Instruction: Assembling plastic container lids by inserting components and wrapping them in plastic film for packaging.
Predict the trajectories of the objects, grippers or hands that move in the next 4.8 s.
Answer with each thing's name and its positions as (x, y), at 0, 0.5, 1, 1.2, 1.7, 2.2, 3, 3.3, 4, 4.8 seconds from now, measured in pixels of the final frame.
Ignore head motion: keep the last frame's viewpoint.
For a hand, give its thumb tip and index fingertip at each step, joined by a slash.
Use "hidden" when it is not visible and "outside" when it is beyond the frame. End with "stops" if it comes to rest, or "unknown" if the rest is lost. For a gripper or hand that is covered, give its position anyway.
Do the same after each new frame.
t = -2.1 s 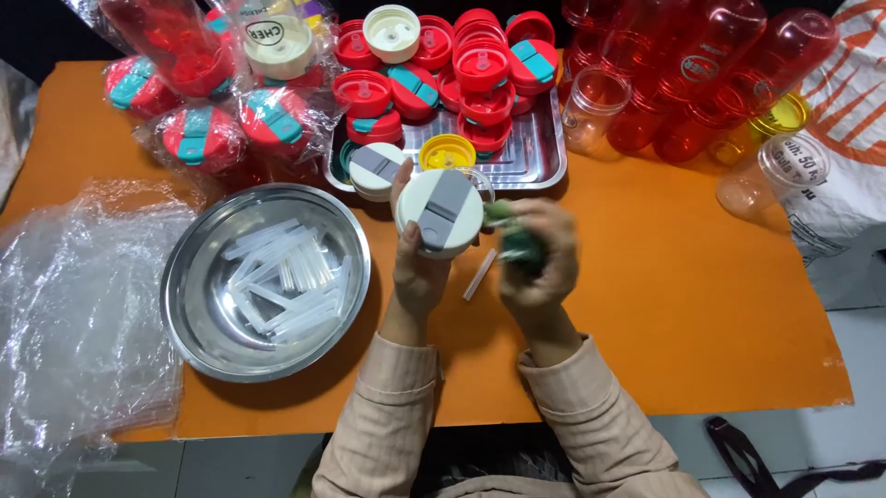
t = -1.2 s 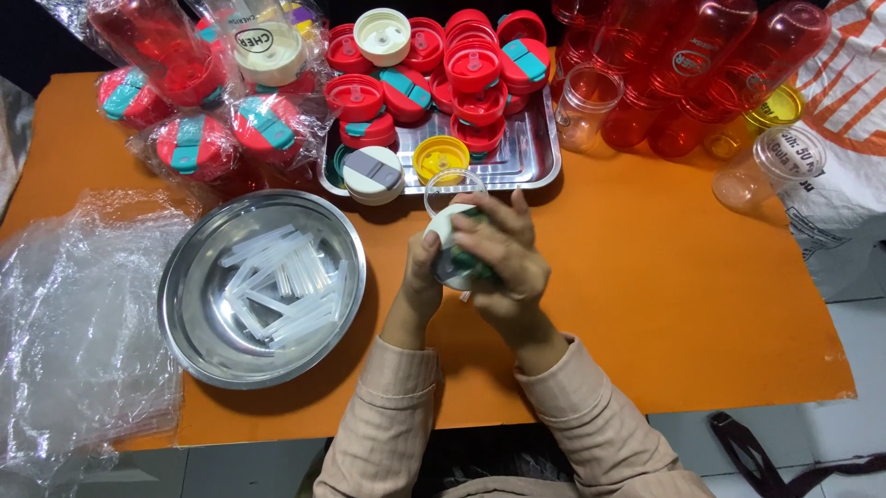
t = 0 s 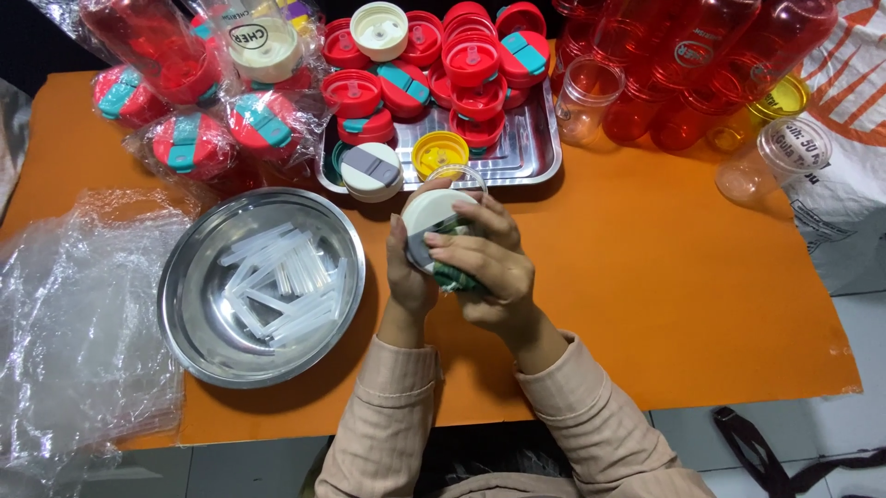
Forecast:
white lid with grey flip tab: (440, 230) (425, 230) (427, 211) (424, 227) (412, 225) (450, 241) (415, 222) (394, 225) (407, 225) (414, 225)
green patterned cloth: (455, 266) (488, 262) (497, 247) (486, 261) (460, 274) (522, 237) (441, 262) (427, 261) (440, 263) (490, 236)
left hand: (393, 210)/(437, 177) (371, 202)/(449, 201) (391, 228)/(447, 196) (370, 220)/(424, 180) (405, 238)/(399, 180) (439, 248)/(447, 188) (372, 225)/(411, 186) (389, 238)/(377, 185) (393, 235)/(384, 186) (398, 228)/(405, 182)
right hand: (442, 260)/(428, 255) (453, 260)/(469, 233) (458, 234)/(479, 216) (440, 274)/(452, 225) (432, 268)/(427, 239) (498, 226)/(488, 210) (447, 257)/(425, 243) (457, 272)/(410, 241) (462, 276)/(427, 248) (486, 252)/(486, 228)

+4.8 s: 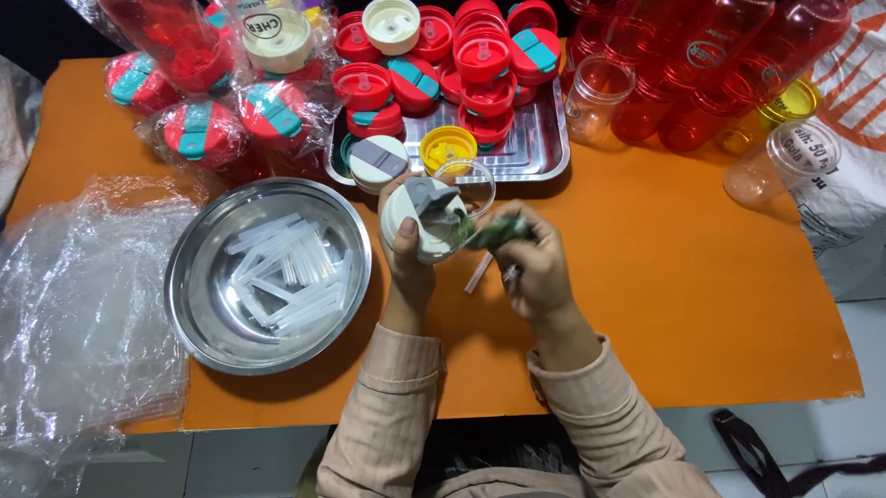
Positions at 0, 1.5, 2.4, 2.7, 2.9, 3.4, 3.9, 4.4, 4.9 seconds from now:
white lid with grey flip tab: (424, 219) (460, 226) (459, 222) (459, 221) (458, 221) (461, 220) (471, 225) (465, 223) (451, 214)
green patterned cloth: (500, 231) (512, 228) (502, 231) (508, 228) (517, 222) (528, 212) (514, 219) (580, 211) (524, 248)
left hand: (408, 220)/(415, 175) (478, 243)/(449, 183) (487, 243)/(446, 179) (479, 234)/(447, 181) (476, 233)/(443, 178) (477, 232)/(446, 179) (490, 244)/(455, 187) (476, 229)/(449, 181) (446, 216)/(430, 180)
right hand: (495, 246)/(495, 223) (494, 225)/(500, 220) (475, 221)/(498, 217) (482, 219)/(501, 217) (504, 215)/(520, 212) (519, 205)/(528, 195) (513, 202)/(522, 209) (570, 196)/(589, 180) (494, 250)/(480, 218)

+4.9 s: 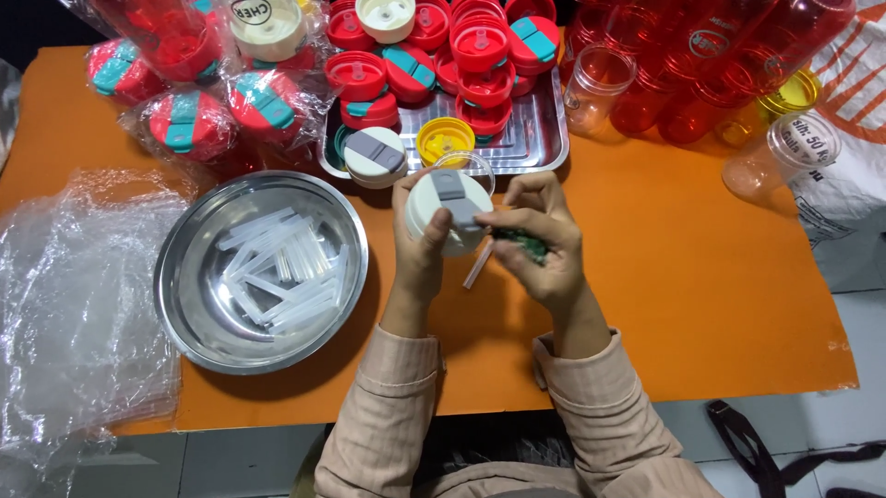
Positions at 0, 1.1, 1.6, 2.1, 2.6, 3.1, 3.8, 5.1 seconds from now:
white lid with grey flip tab: (448, 209) (470, 214) (440, 205) (445, 220) (419, 214) (452, 227) (431, 192) (423, 204)
green patterned cloth: (523, 243) (499, 274) (510, 264) (498, 222) (448, 263) (468, 258) (509, 221) (443, 286)
left hand: (443, 211)/(427, 174) (485, 235)/(468, 177) (442, 236)/(424, 154) (423, 240)/(437, 156) (345, 227)/(406, 163) (381, 235)/(446, 167) (366, 202)/(402, 152) (387, 214)/(464, 176)
right hand: (493, 246)/(479, 213) (477, 244)/(468, 228) (460, 264)/(481, 216) (492, 212)/(485, 206) (468, 265)/(426, 260) (472, 255)/(444, 248) (497, 231)/(521, 196) (437, 292)/(434, 267)

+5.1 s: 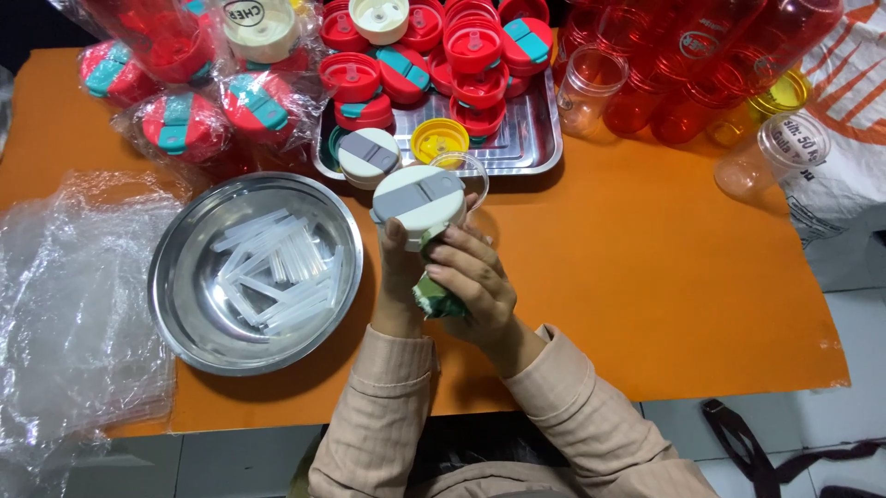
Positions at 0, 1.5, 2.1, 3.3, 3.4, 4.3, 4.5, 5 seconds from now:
green patterned cloth: (438, 286) (463, 286) (470, 287) (433, 288) (446, 286) (460, 284) (470, 286) (473, 275)
left hand: (382, 215)/(459, 177) (379, 219)/(391, 162) (401, 215)/(413, 163) (388, 233)/(443, 164) (373, 223)/(456, 172) (380, 229)/(419, 165) (386, 229)/(424, 169) (391, 217)/(405, 163)
right hand: (431, 293)/(429, 268) (453, 288)/(451, 260) (459, 291)/(460, 263) (451, 344)/(415, 267) (461, 338)/(429, 262) (454, 288)/(442, 257) (472, 295)/(452, 261) (483, 286)/(457, 251)

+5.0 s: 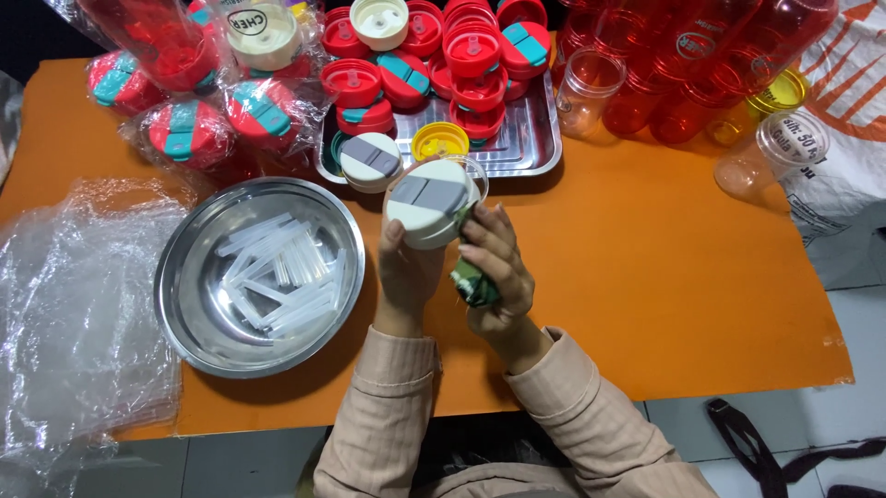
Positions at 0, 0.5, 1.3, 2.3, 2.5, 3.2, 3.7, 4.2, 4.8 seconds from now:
white lid with grey flip tab: (428, 203) (434, 216) (419, 227) (424, 197) (434, 210) (448, 226) (453, 243) (434, 238) (422, 226)
green patterned cloth: (472, 275) (483, 271) (465, 294) (507, 217) (499, 203) (491, 218) (470, 240) (461, 241) (462, 237)
left hand: (390, 219)/(404, 166) (396, 238)/(426, 162) (371, 236)/(434, 167) (369, 189)/(417, 162) (369, 198)/(445, 179) (365, 200)/(460, 184) (373, 213)/(479, 224) (359, 201)/(461, 235) (351, 193)/(438, 199)
right hand: (482, 287)/(455, 252) (473, 279)/(469, 245) (476, 333)/(452, 267) (508, 282)/(507, 197) (486, 205)/(490, 174) (479, 206)/(467, 191) (493, 255)/(451, 220) (456, 252)/(444, 211) (442, 252)/(453, 209)

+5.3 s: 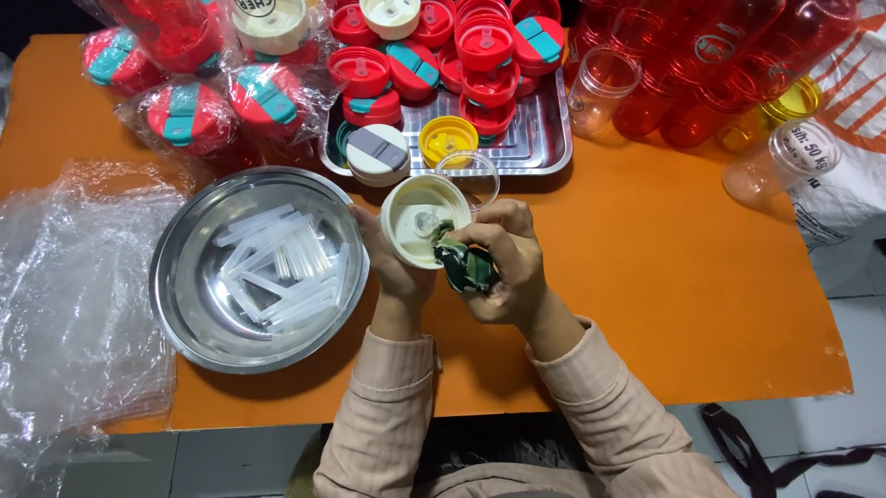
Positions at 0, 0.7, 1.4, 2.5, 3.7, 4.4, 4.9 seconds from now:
white lid with grey flip tab: (425, 221) (426, 224) (430, 224) (422, 216) (446, 215) (421, 214) (441, 212)
green patterned cloth: (465, 263) (445, 281) (463, 283) (492, 257) (483, 273) (458, 270) (477, 263)
left hand: (365, 199)/(425, 188) (355, 197)/(425, 205) (358, 213)/(429, 194) (366, 210)/(402, 166) (418, 237)/(401, 156) (365, 209)/(399, 167) (414, 229)/(424, 155)
right hand: (454, 256)/(456, 242) (437, 277)/(434, 249) (449, 277)/(440, 255) (482, 270)/(469, 229) (450, 268)/(454, 243) (427, 275)/(440, 233) (449, 261)/(454, 235)

